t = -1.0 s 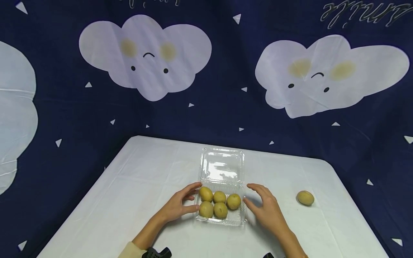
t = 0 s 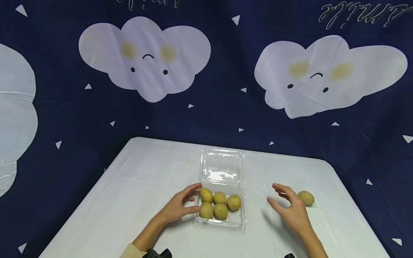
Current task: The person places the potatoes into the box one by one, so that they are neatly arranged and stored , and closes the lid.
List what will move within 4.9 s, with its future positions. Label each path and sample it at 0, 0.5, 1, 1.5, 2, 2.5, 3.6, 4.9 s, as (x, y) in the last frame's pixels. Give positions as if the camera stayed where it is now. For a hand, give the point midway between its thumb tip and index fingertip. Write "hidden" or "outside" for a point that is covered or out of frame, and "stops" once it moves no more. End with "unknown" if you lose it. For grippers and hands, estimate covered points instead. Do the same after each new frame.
brownish oval potato: (306, 199) (306, 199) (306, 199) (306, 199) (305, 197) (305, 197) (298, 194) (276, 193)
right hand: (272, 192) (284, 190) (297, 188) (303, 189) (307, 197) (307, 195) (300, 193) (277, 193)

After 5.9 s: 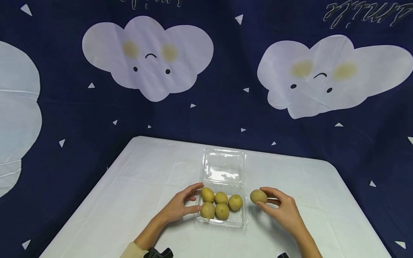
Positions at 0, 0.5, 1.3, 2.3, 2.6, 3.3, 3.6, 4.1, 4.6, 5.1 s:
brownish oval potato: (259, 196) (250, 199) (239, 203) (235, 213) stops
right hand: (260, 197) (251, 199) (239, 203) (236, 214) (235, 214) (234, 215) (237, 211) (251, 199) (264, 194) (255, 187)

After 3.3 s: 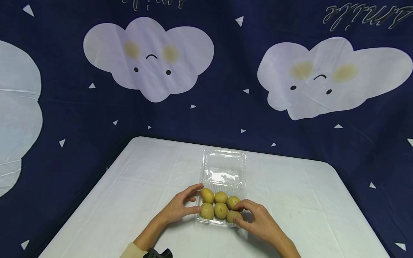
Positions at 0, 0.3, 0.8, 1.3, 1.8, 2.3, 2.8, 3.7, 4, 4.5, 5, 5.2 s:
clear plastic clamshell box: (222, 189) (222, 189) (222, 189) (222, 189) (222, 189) (223, 189) (223, 189) (222, 201) (222, 204) stops
left hand: (202, 197) (202, 196) (201, 195) (199, 189) (200, 178) (202, 177) (205, 177) (200, 176) (201, 180) (198, 189) (199, 198) (199, 199)
right hand: (234, 216) (237, 212) (251, 200) (264, 195) (255, 188) (248, 187) (245, 185) (251, 186) (250, 190) (248, 200) (249, 208) (248, 210)

